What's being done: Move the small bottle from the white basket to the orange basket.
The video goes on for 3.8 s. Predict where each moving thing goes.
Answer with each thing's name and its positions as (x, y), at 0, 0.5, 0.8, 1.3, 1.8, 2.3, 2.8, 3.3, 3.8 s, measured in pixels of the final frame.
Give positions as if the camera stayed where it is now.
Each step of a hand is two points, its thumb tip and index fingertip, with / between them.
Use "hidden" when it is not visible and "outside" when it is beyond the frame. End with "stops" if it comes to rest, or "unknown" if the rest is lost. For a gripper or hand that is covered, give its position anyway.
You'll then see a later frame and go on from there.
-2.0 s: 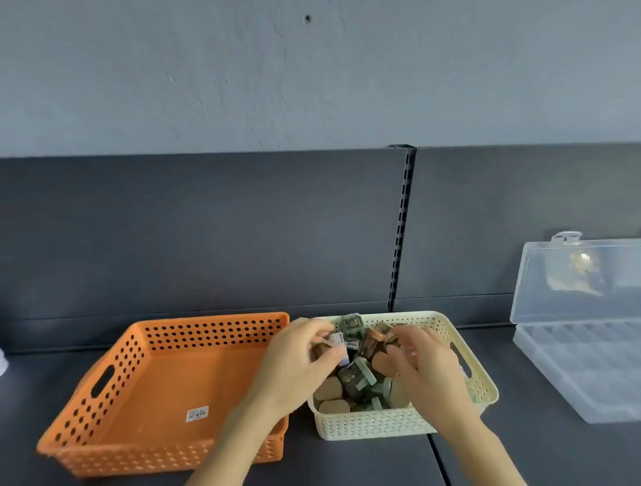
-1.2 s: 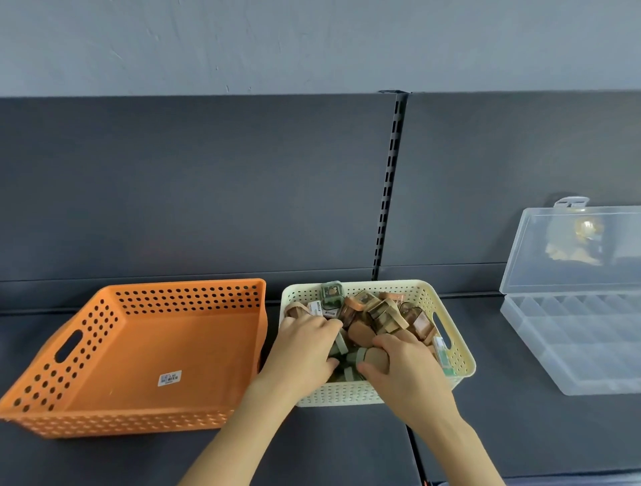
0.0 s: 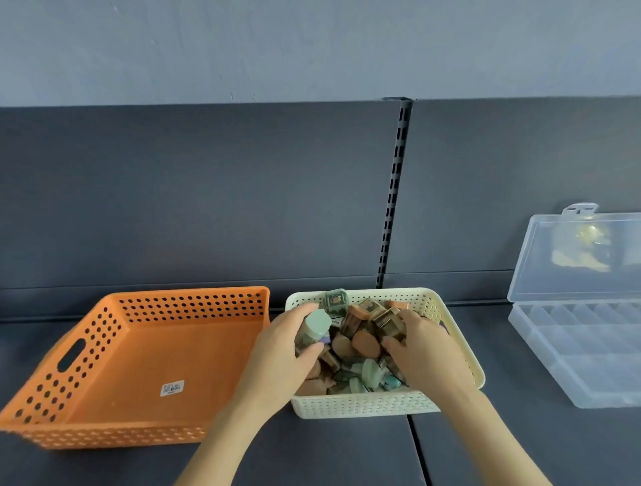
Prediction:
small bottle with mint lid: (314, 328) (249, 326) (199, 324) (193, 332) (182, 339) stops
small bottle with beige lid: (376, 325) (345, 294) (236, 309) (216, 323) (220, 324) stops
small amber bottle with tan lid: (391, 324) hidden hidden hidden (238, 344) stops
small bottle with tan lid: (300, 325) (300, 325) (300, 325) (300, 325) (300, 325) (301, 326) (308, 319) (291, 320) (276, 324)
left hand: (319, 339)/(320, 299) (250, 336)/(258, 305) (200, 330)/(202, 313) (186, 344)/(184, 320) (244, 321)/(243, 279) (316, 337)/(303, 299) (322, 326)/(313, 296) (302, 328)/(303, 292) (279, 320)/(285, 287)
right hand: (390, 332)/(395, 321) (343, 299)/(346, 269) (236, 312)/(239, 315) (226, 325)/(221, 312) (285, 301)/(289, 271) (335, 338)/(350, 285) (352, 328)/(353, 296) (359, 328)/(350, 301) (350, 329)/(341, 304)

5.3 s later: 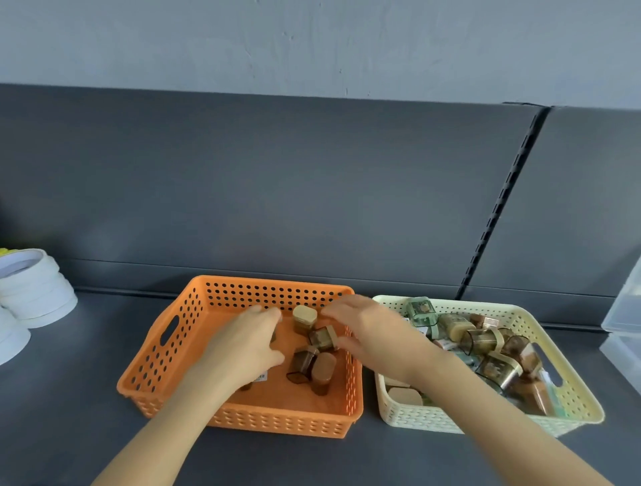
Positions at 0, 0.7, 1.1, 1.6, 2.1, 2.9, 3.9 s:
small bottle with tan lid: hidden (406, 373) (375, 349) (334, 318) (271, 344) hidden (265, 350)
small green bottle with mint lid: (421, 312) (433, 318) (456, 332) (402, 317) (301, 323) (295, 336) (295, 336)
left hand: (286, 345)/(286, 306) (415, 367)/(419, 339) (414, 363)/(415, 350) (345, 313)/(348, 295) (274, 338)/(279, 316) (332, 338)/(331, 301) (472, 390)/(475, 363)
right hand: (337, 332)/(318, 307) (425, 333)/(426, 296) (442, 354)/(450, 313) (392, 323)/(392, 298) (302, 330)/(300, 312) (356, 322)/(354, 293) (500, 382)/(511, 323)

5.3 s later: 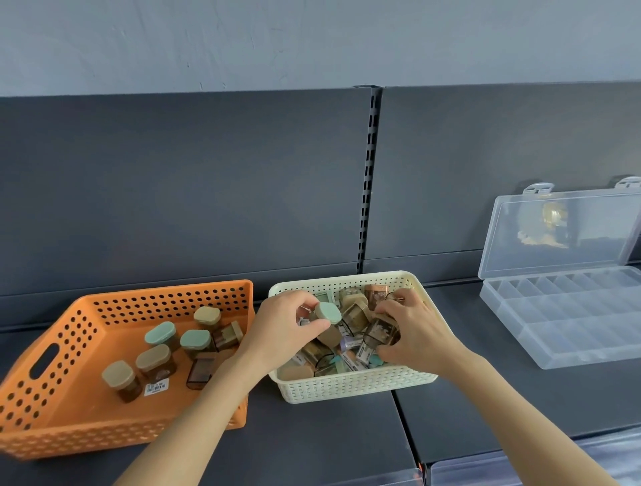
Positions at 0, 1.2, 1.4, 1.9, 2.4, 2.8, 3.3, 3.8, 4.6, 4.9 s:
small bottle with mint lid: (325, 315) (149, 375) (153, 382) (143, 390) (133, 399) stops
small bottle with brown lid: (382, 331) (196, 361) (204, 361) (211, 342) stops
left hand: (329, 319)/(324, 306) (147, 380)/(145, 364) (146, 384)/(153, 362) (213, 351)/(211, 303) (308, 338)/(310, 292) (340, 346)/(344, 319) (333, 360)/(348, 355) (344, 365)/(357, 369) (316, 324)/(326, 297) (310, 321)/(320, 297)
right hand: (376, 349)/(373, 309) (180, 383)/(179, 329) (197, 382)/(188, 337) (263, 344)/(262, 302) (357, 328)/(360, 291) (346, 326)/(354, 277) (363, 329)/(351, 299) (361, 330)/(362, 287) (383, 310)/(369, 286) (382, 302)/(374, 279)

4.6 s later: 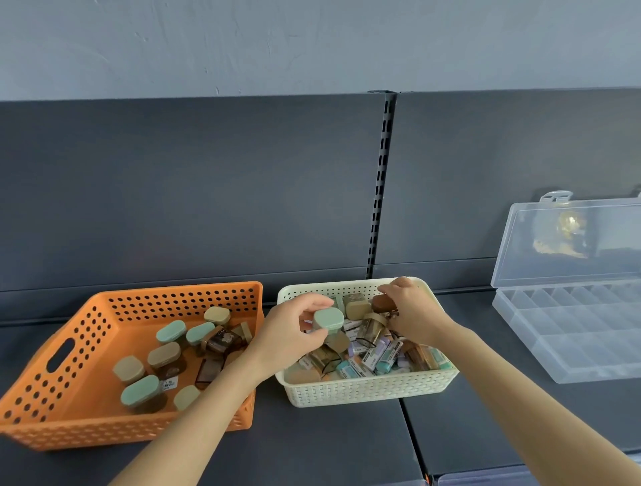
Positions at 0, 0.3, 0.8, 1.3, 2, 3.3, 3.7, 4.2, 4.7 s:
small bottle with mint lid: (327, 321) (321, 317) (224, 303) (115, 323) hidden (114, 351) stops
small bottle with brown lid: (384, 304) (389, 295) (298, 284) (171, 299) hidden (153, 323) stops
small amber bottle with tan lid: hidden hidden (283, 290) (241, 303) (189, 320) stops
small amber bottle with beige lid: hidden hidden hidden (343, 335) (343, 335) (370, 336) (349, 326) (328, 324) (294, 318)
small bottle with brown lid: hidden hidden hidden hidden (379, 353) (410, 349) (394, 342) (399, 332) (338, 323)
left hand: (324, 328)/(335, 301) (318, 325)/(329, 301) (228, 311)/(231, 288) (114, 329)/(117, 299) (162, 326)/(162, 284) (362, 344)/(376, 319) (348, 336)/(358, 307) (329, 331)/(339, 297) (298, 322)/(304, 284)
right hand: (392, 316)/(379, 291) (391, 308)/(384, 284) (289, 301)/(286, 277) (165, 309)/(153, 286) (196, 304)/(189, 278) (402, 362)/(404, 339) (387, 349)/(373, 317) (398, 342)/(391, 339) (333, 330)/(334, 324)

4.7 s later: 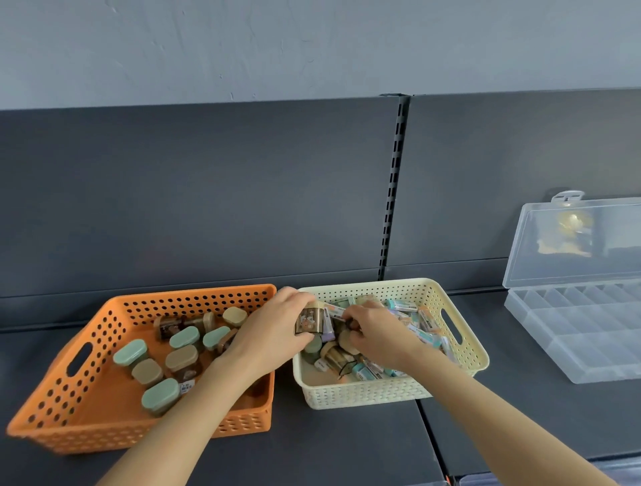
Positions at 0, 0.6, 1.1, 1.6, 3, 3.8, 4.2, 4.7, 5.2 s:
small amber bottle with beige lid: (311, 320) (274, 321) (262, 325) (205, 337) (120, 394) stops
small bottle with brown lid: (354, 325) (351, 327) (348, 328) (261, 318) hidden (219, 362) stops
small green bottle with mint lid: hidden (343, 308) (343, 308) (343, 308) hidden (355, 308) (351, 314) (334, 295) (215, 315)
small bottle with beige lid: (372, 310) (372, 310) (372, 310) (372, 310) (372, 310) (380, 307) (385, 306) (374, 295) (264, 314)
left hand: (314, 324)/(318, 286) (279, 326)/(279, 285) (268, 330)/(267, 287) (213, 344)/(210, 299) (253, 343)/(252, 289) (341, 314)/(358, 294) (354, 327)/(352, 302) (331, 299)/(342, 272) (216, 319)/(225, 290)
right hand: (348, 332)/(348, 326) (347, 317)/(361, 326) (352, 332)/(356, 331) (253, 331)/(252, 320) (296, 337)/(297, 316) (370, 315)/(365, 307) (390, 316)/(381, 286) (376, 298)/(362, 281) (260, 316)/(249, 294)

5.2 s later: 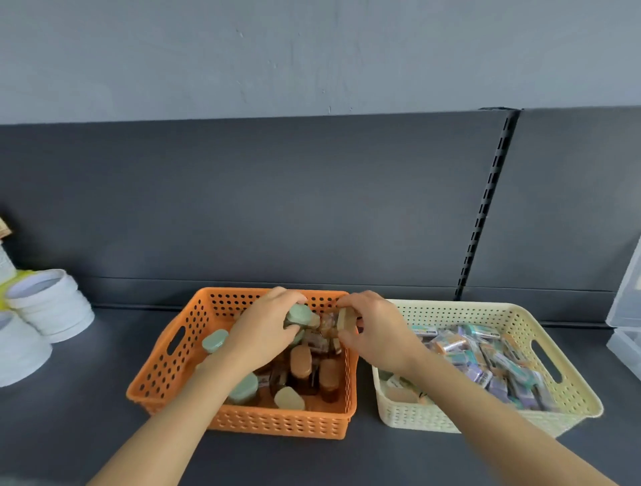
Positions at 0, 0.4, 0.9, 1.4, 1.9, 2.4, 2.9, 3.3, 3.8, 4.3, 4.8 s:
small green bottle with mint lid: (298, 316) (261, 318) stops
small bottle with beige lid: (346, 321) (312, 319) (309, 316) (309, 316) (309, 316) (309, 316) (309, 316) (309, 316) (309, 316) (309, 316) hidden
small bottle with mint lid: (384, 361) (384, 361) (384, 361) (384, 361) (384, 353) (375, 313) (355, 311) (345, 314) (290, 314) (266, 339) hidden
small amber bottle with tan lid: (412, 377) (412, 377) (412, 377) (412, 377) (416, 364) (412, 340) (388, 345) (389, 346) (344, 319) (319, 337) hidden
left hand: (298, 319)/(308, 292) (264, 322)/(268, 294) (320, 308)/(316, 272) (396, 331)/(411, 311) (394, 365)/(378, 330) (382, 324)/(373, 304) (368, 323)/(358, 297) (356, 326)/(346, 299) (298, 330)/(292, 301) (270, 352)/(267, 313) (350, 326)/(348, 286)
right hand: (343, 322)/(332, 299) (306, 321)/(302, 298) (352, 319)/(341, 289) (429, 360)/(426, 350) (409, 374)/(429, 366) (409, 355)/(410, 326) (385, 358)/(388, 331) (386, 360)/(391, 346) (337, 337)/(336, 308) (312, 352)/(309, 312) (421, 332)/(414, 306)

